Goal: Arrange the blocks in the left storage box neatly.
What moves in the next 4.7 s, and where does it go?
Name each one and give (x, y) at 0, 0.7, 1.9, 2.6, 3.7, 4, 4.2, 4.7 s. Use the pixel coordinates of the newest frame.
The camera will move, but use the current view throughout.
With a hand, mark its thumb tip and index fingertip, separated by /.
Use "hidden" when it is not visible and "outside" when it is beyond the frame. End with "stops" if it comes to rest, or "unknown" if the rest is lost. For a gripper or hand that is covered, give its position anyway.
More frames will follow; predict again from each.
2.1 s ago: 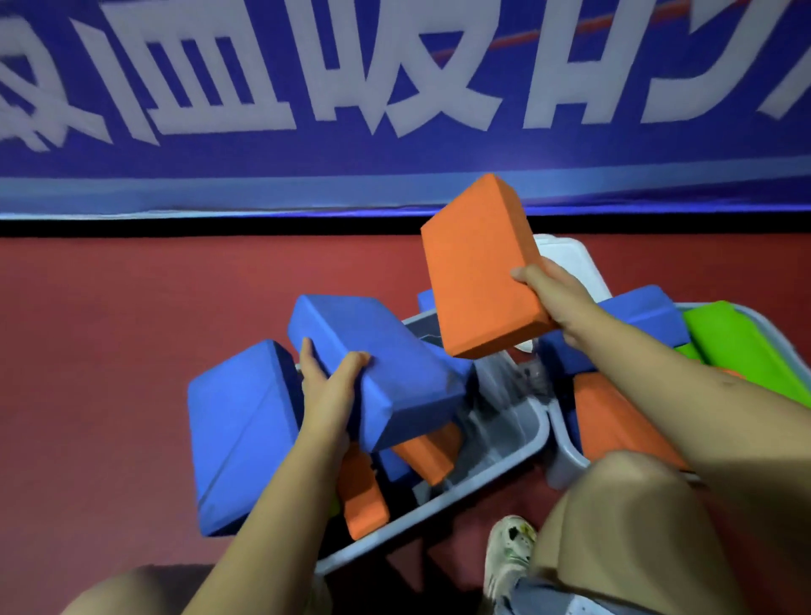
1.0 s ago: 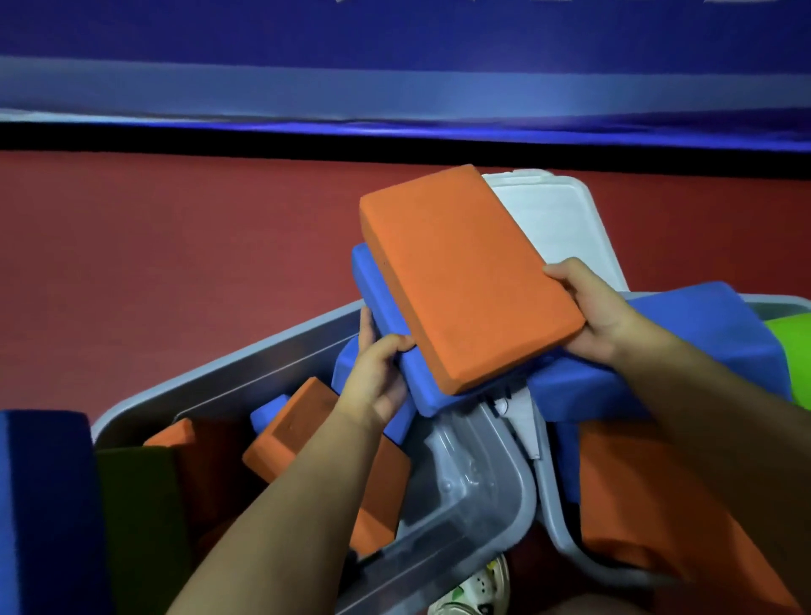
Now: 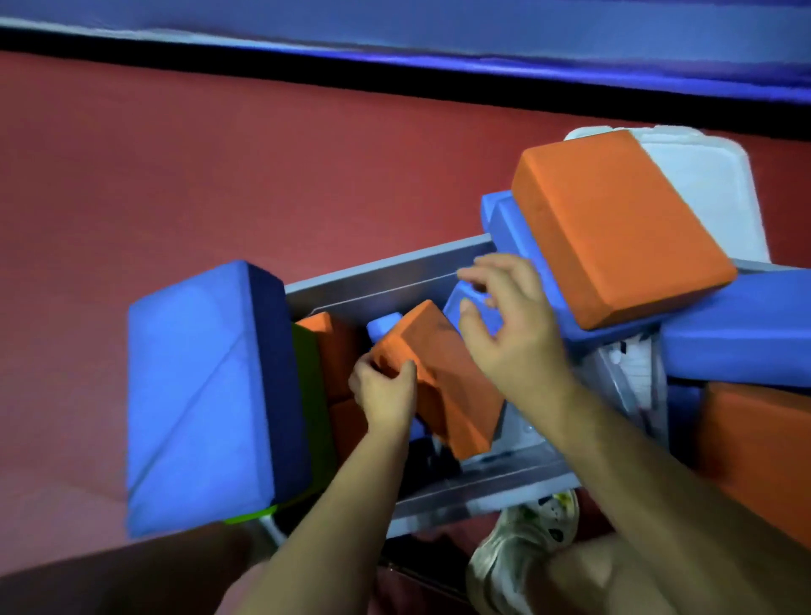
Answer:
orange foam block: (437, 377) (469, 353) (479, 378) (475, 379) (489, 396) (492, 402) (498, 416) (487, 363)
blue foam block: (385, 328) (385, 328) (414, 396) (393, 333) (374, 329) stops
blue foam block: (469, 308) (469, 308) (469, 308) (469, 308) (483, 321) (455, 338) (449, 331) (416, 330)
left hand: (407, 362)/(370, 356) (493, 401)/(430, 359) (440, 375)/(410, 359) (410, 319)/(389, 308) (471, 337)/(484, 294) (441, 355)/(455, 310) (435, 332)/(471, 311) (442, 366)/(425, 323)
right hand: (468, 301)/(461, 273) (429, 347)/(485, 304) (459, 386)/(489, 313) (462, 395)/(484, 316) (524, 428)/(508, 342) (530, 433)/(506, 345) (538, 430)/(509, 355) (498, 417)/(510, 331)

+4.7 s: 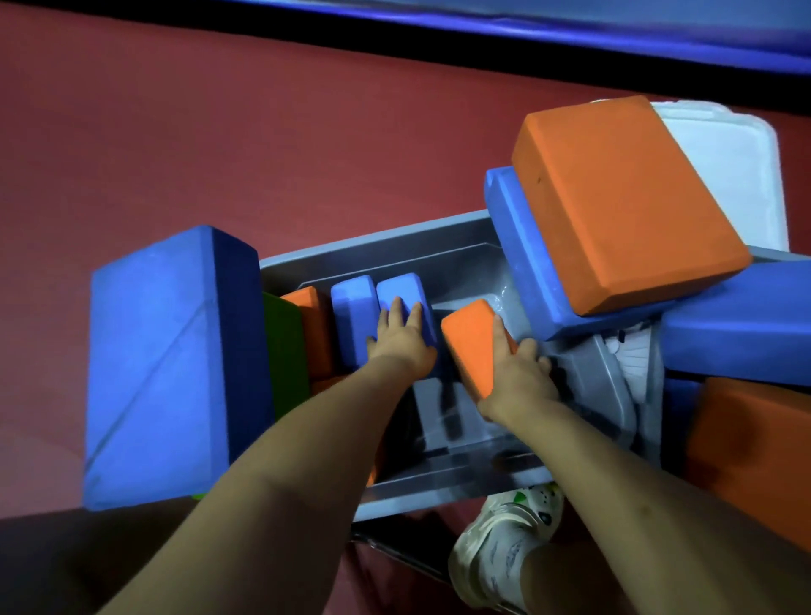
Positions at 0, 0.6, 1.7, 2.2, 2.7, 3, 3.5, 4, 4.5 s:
orange foam block: (626, 203) (626, 203) (626, 203) (626, 203) (607, 204) (610, 206) (604, 204) (626, 209) (584, 181)
blue foam block: (535, 260) (535, 260) (535, 260) (535, 260) (530, 250) (532, 257) (527, 259) (535, 234) (417, 249)
orange foam block: (476, 346) (448, 287) (452, 298) (472, 295) stops
left hand: (430, 347)/(416, 301) (428, 333)/(397, 306) (385, 333)/(352, 315) (417, 266)/(397, 254) (565, 311)/(526, 325) (556, 312)/(544, 318) (569, 317)/(561, 322) (554, 286)/(548, 291) (408, 314)/(394, 317)
right hand: (483, 402)/(502, 313) (438, 334)/(472, 274) (444, 346)/(493, 294) (470, 344)/(477, 334) (648, 239)/(633, 280) (666, 229)/(644, 286) (632, 243)/(624, 282) (664, 225)/(625, 275) (602, 222)/(703, 201)

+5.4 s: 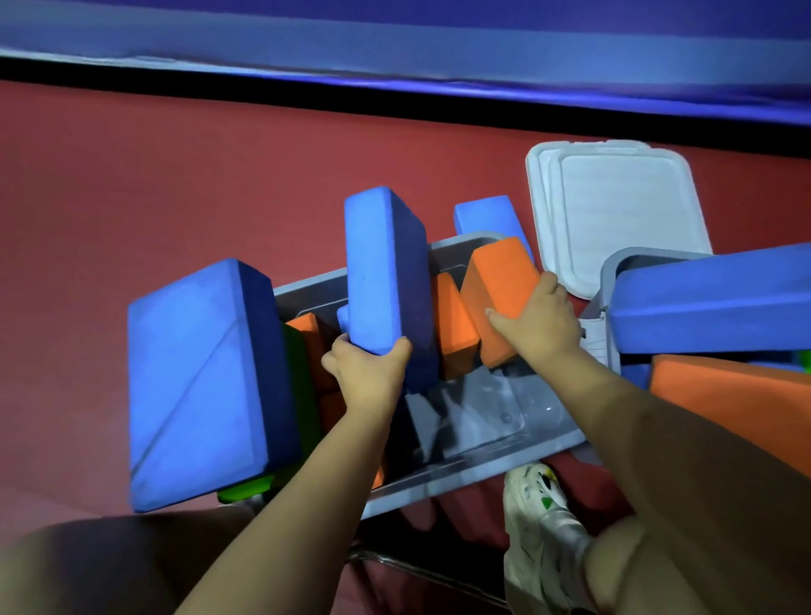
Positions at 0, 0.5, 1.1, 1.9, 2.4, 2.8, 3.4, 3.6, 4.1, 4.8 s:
orange foam block: (502, 294) (482, 301) (484, 295) hidden hidden (471, 319) stops
blue foam block: (389, 279) (388, 269) (394, 268) (432, 294) (454, 346) (390, 425) (370, 414) (366, 418) (377, 414) (329, 484)
blue foam block with diagonal crease: (212, 384) (212, 384) (212, 384) (212, 384) (212, 384) (215, 379) (234, 362) (234, 361) (238, 355) (229, 362)
left hand: (404, 338)/(357, 334) (397, 341)/(339, 308) (418, 349)/(360, 317) (414, 324)/(430, 332) (322, 367)/(335, 381) (155, 375)/(130, 344) (159, 356)/(126, 354) (162, 356)/(136, 356) (180, 355)/(144, 347) (159, 337)/(150, 336)
right hand: (488, 310)/(542, 282) (466, 301)/(510, 271) (471, 296)/(517, 275) (465, 299)/(477, 306) (453, 325)/(549, 246) (363, 380)/(416, 306) (356, 404)/(406, 343) (348, 425)/(399, 360) (358, 431)/(406, 374) (239, 409)/(271, 392)

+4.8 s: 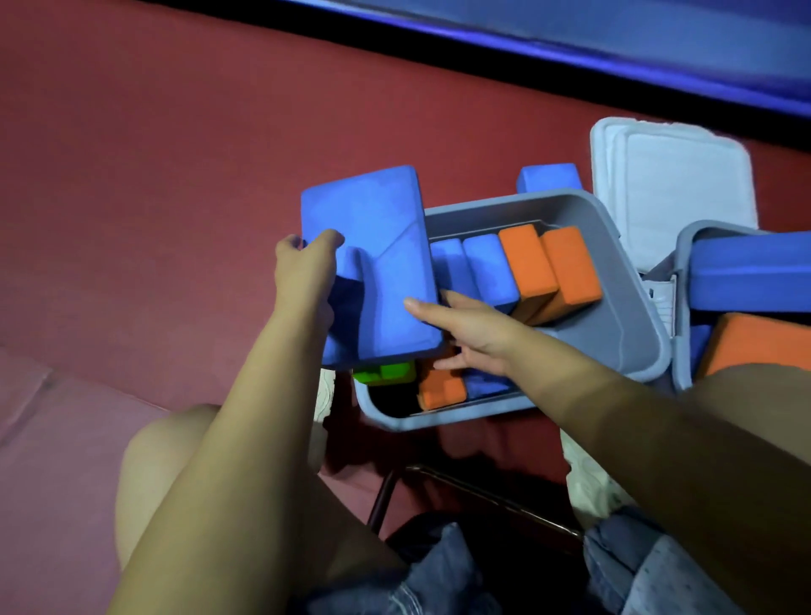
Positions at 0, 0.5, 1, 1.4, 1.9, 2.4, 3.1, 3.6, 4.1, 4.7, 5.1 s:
blue foam block: (485, 378) (485, 378) (485, 378) (485, 378) (485, 378) (493, 330) (486, 337) (480, 345) stops
blue foam block with diagonal crease: (371, 266) (533, 253) (619, 283) (567, 305) (544, 309) (533, 334) (524, 343) (529, 351) (529, 351) (529, 351) (529, 338)
green foam block: (384, 372) (384, 372) (384, 372) (384, 372) (384, 372) (384, 372) (384, 372) (379, 301) (519, 322) (650, 292) (621, 285)
left hand: (340, 228)/(309, 233) (479, 241)/(489, 254) (552, 289)/(564, 318) (528, 305)/(538, 344) (514, 308)/(525, 348) (461, 304)/(476, 329) (483, 300)/(473, 309) (412, 331)/(331, 290) (501, 276)/(469, 288) (539, 298)/(544, 310) (565, 331)/(548, 331)
right hand: (407, 297)/(410, 296) (571, 244)/(615, 209) (611, 268)/(660, 197) (550, 267)/(570, 213) (523, 284)/(539, 232) (504, 326)/(522, 278) (489, 321)/(512, 289) (447, 335)/(471, 309) (538, 404)/(543, 302) (636, 279)/(681, 226) (614, 267)/(651, 215)

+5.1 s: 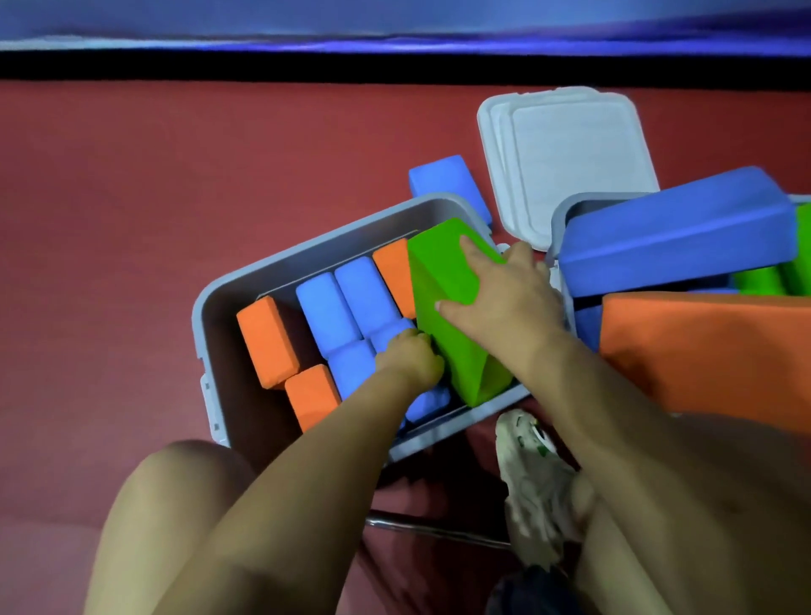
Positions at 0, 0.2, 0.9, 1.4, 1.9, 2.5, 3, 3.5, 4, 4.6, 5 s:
green foam block: (459, 308) (461, 314) (457, 343) (455, 361) stops
blue foam block: (447, 183) (447, 183) (447, 183) (447, 183) (447, 183) (446, 198) (440, 160) (403, 171) (517, 313) (518, 279) (524, 266)
left hand: (437, 358)/(429, 357) (422, 375)/(423, 344) (414, 365)/(411, 334) (352, 306)/(345, 277) (379, 144)/(380, 144) (430, 180)/(426, 202) (410, 102)/(411, 129) (354, 134)/(363, 185) (490, 286)/(497, 298) (451, 318)/(455, 322) (458, 312)/(459, 285)
right hand: (438, 294)/(468, 225) (443, 299)/(477, 237) (434, 386)/(441, 364) (392, 329)/(405, 293) (461, 151)/(477, 149) (459, 217)/(465, 229) (452, 142)/(478, 129) (431, 223)/(486, 118) (475, 353)/(536, 235) (509, 291)/(518, 190) (511, 259)/(514, 175)

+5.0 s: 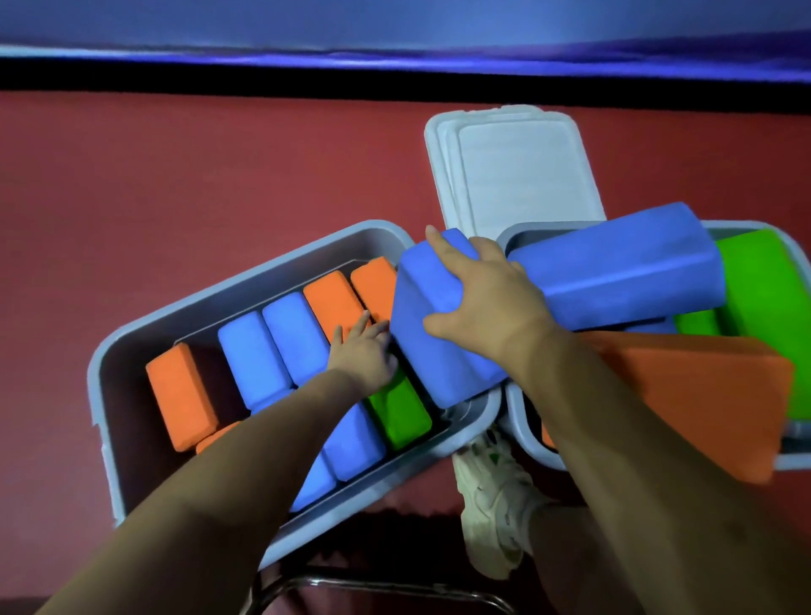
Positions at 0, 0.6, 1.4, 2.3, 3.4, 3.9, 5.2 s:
blue foam block: (446, 320) (431, 337) (429, 363) (422, 365) (423, 364) (428, 363) (404, 382)
left hand: (394, 355)/(395, 323) (387, 347)/(383, 321) (379, 355)/(370, 311) (367, 394)/(392, 337) (379, 422)/(413, 368) (402, 395)/(417, 359) (250, 517)/(236, 453)
right hand: (429, 314)/(429, 220) (404, 330)/(406, 239) (394, 370)/(419, 301) (420, 377)/(427, 326) (429, 414)/(435, 352) (434, 403)/(446, 350) (271, 504)/(253, 450)

